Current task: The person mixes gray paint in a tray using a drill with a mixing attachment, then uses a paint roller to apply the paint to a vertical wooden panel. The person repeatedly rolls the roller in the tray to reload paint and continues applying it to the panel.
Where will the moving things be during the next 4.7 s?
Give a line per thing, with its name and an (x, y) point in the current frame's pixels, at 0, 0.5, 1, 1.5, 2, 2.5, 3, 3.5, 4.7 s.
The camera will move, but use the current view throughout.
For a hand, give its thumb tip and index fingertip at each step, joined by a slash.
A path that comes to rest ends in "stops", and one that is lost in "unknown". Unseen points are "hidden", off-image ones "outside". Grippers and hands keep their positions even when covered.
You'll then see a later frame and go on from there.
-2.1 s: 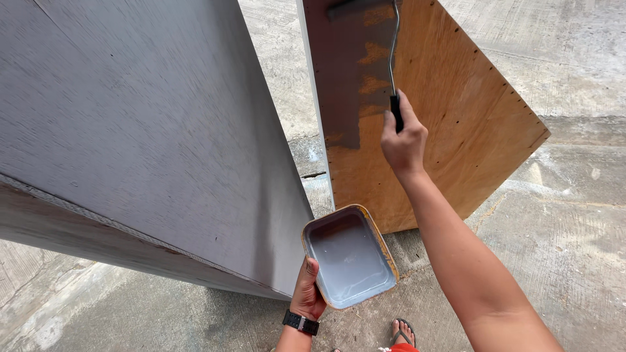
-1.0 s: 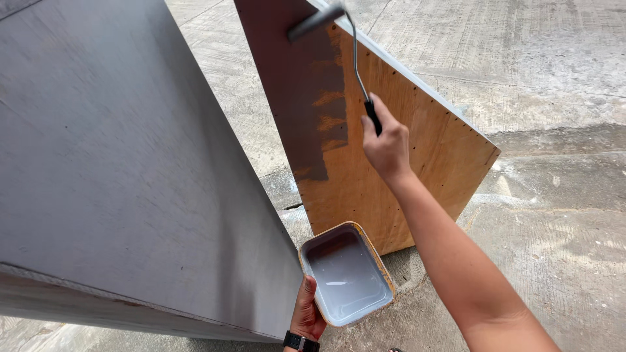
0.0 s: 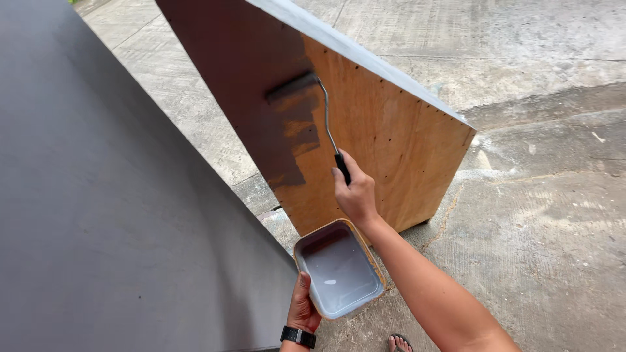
rectangular plastic paint tray: (338, 269) (332, 268) (336, 263) (340, 258) (339, 258) (338, 266) (332, 275) (325, 284) (338, 276)
small paint roller with black handle: (327, 117) (337, 148) (349, 134) (331, 88) (324, 89) (314, 77) (317, 117) (335, 166) (359, 277)
left hand: (304, 278)/(319, 259) (298, 278)/(311, 262) (302, 273)/(315, 257) (307, 270)/(321, 253) (305, 273)/(318, 255) (303, 281)/(317, 261) (297, 291)/(312, 271) (291, 304)/(306, 280) (311, 292)/(316, 276)
right hand: (338, 175)/(341, 157) (348, 200)/(349, 187) (361, 185)/(362, 173) (340, 153)/(342, 136) (331, 151)/(331, 134) (322, 143)/(324, 125) (326, 175)/(328, 157) (346, 212)/(348, 197) (395, 326)/(391, 305)

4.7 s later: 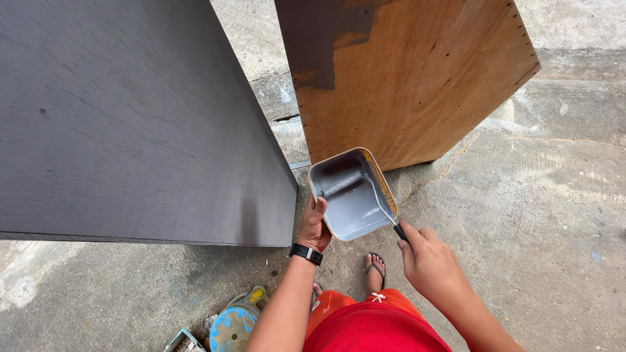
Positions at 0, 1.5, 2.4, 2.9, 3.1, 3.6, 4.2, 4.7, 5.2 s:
rectangular plastic paint tray: (353, 194) (364, 199) (374, 199) (377, 197) stops
small paint roller with black handle: (376, 198) (386, 196) (396, 203) (398, 190) (404, 199) (401, 188) (407, 199) (406, 201) (399, 192)
left hand: (323, 204)/(328, 189) (336, 207)/(340, 195) (345, 207)/(348, 189) (348, 204)/(351, 188) stops
right hand: (402, 250)/(401, 231) (406, 252)/(408, 232) (420, 254)/(424, 244) (418, 240)/(421, 220) (426, 248)/(432, 243) (417, 236)/(420, 222) (427, 250)/(433, 249) (426, 250)/(431, 246) (415, 236)/(421, 231)

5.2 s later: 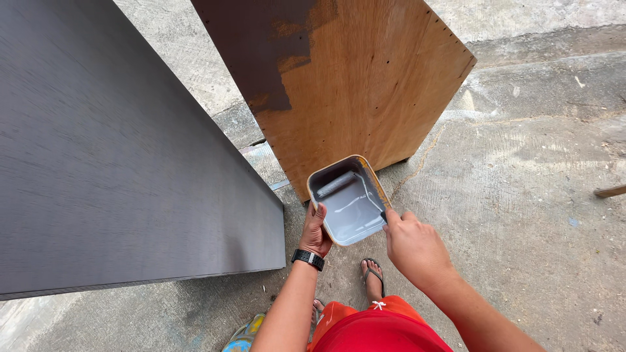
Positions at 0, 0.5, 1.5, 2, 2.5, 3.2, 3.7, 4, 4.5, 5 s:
rectangular plastic paint tray: (349, 199) (351, 199) (348, 196) (337, 188) (325, 192) (317, 202) (319, 199) (316, 200) (303, 216) (300, 220)
small paint roller with black handle: (367, 195) (367, 191) (366, 186) (372, 174) outside (373, 58) outside (349, 33) (344, 125) (313, 15)
left hand: (323, 210)/(327, 196) (324, 203)/(325, 191) (321, 206)/(325, 191) (308, 197)/(313, 183) (292, 206)/(299, 185) (285, 216)/(295, 199) (287, 214)/(295, 192) (286, 217)/(293, 196) (271, 235)/(280, 215) (268, 240)/(277, 218)
right hand: (388, 234)/(393, 228) (392, 231)/(391, 220) (390, 231)/(391, 216) (405, 222)/(399, 218) (391, 72)/(391, 58) (375, 116)/(377, 102) (363, 46)/(367, 19) (353, 105)/(354, 88) (350, 165)/(351, 156) (324, 93)/(325, 72)

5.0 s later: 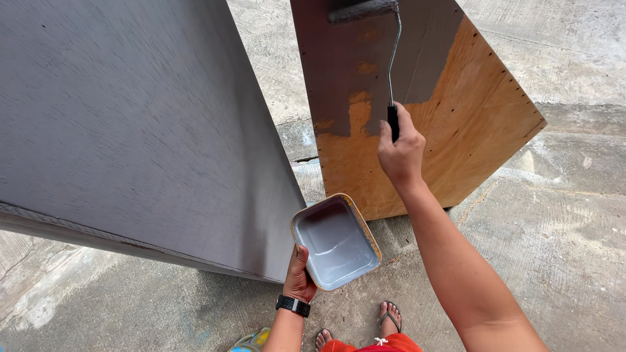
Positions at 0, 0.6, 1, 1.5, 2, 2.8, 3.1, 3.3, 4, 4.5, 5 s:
rectangular plastic paint tray: (335, 242) (324, 248) (324, 253) (336, 250) (331, 259) (356, 240) (360, 240) (357, 244) (359, 246) (349, 253) (345, 254)
small paint roller with black handle: (391, 61) (373, 166) (377, 184) (433, 72) (396, 173) (490, 64) (458, 102) (436, 143) (411, 186) (425, 141) (433, 111)
left hand: (303, 253)/(313, 235) (292, 257)/(301, 242) (291, 260)/(301, 245) (302, 257)/(315, 240) (300, 267)/(307, 252) (324, 244)/(337, 232) (328, 242)/(340, 231) (326, 246)/(336, 236) (329, 249)/(338, 240) (316, 257)/(328, 244) (311, 259)/(323, 243)
right hand: (386, 129)/(391, 111) (371, 206)/(376, 197) (378, 217)/(380, 216) (429, 131)/(427, 128) (396, 208)/(396, 207) (479, 127)/(474, 121) (448, 151)/(446, 147) (430, 182)/(428, 179) (412, 211)/(412, 220) (425, 180)/(420, 181) (425, 161)/(422, 159)

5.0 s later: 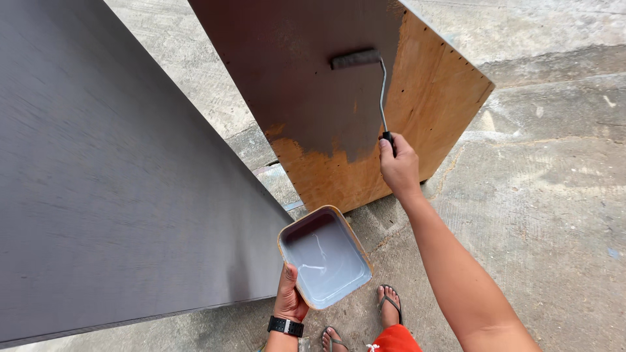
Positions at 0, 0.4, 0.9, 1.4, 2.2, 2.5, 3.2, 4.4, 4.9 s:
rectangular plastic paint tray: (325, 257) (324, 258) (320, 260) (306, 292) (288, 309) (291, 307) (301, 307) (318, 294) (317, 297)
small paint roller with black handle: (382, 95) (364, 168) (352, 173) (305, 127) (310, 194) (300, 166) (323, 153) (332, 238) (325, 227)
left hand: (291, 271)/(302, 251) (291, 273)/(301, 257) (287, 278)/(297, 259) (272, 313)/(279, 291) (256, 333)/(267, 308) (256, 330)/(269, 304) (268, 327)/(282, 300) (298, 308)/(301, 294) (295, 313)/(302, 297)
right hand: (385, 147)/(381, 146) (369, 201)/(371, 206) (368, 206)/(368, 208) (311, 179)/(315, 179) (315, 217)/(314, 222) (307, 191)/(309, 196) (324, 195)/(328, 196) (333, 252)/(336, 257) (326, 238)/(329, 242)

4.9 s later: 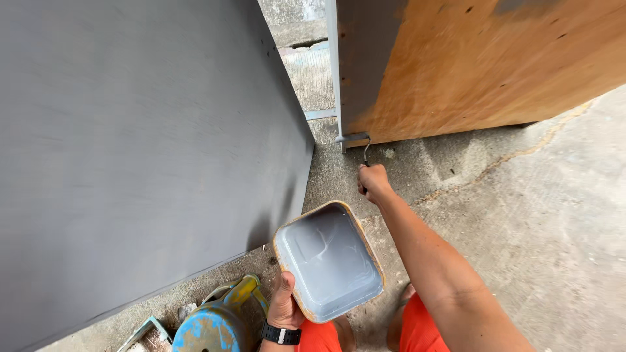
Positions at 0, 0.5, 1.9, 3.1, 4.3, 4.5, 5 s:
rectangular plastic paint tray: (329, 261) (311, 338) outside (358, 250) (381, 207) (382, 208) (388, 206)
small paint roller with black handle: (366, 150) (387, 76) hidden (425, 102) (431, 211) (418, 216) (407, 205)
left hand: (287, 282)/(303, 251) outside/(275, 308) outside/(247, 315) (306, 272)/(327, 237) (352, 233)/(358, 198) (354, 232)/(359, 201) (364, 213)/(363, 199)
right hand: (361, 169)/(366, 175) (376, 124)/(382, 136) outside (412, 156)/(416, 166) (473, 258)/(467, 237) (452, 256)/(448, 240) (432, 230)/(431, 230)

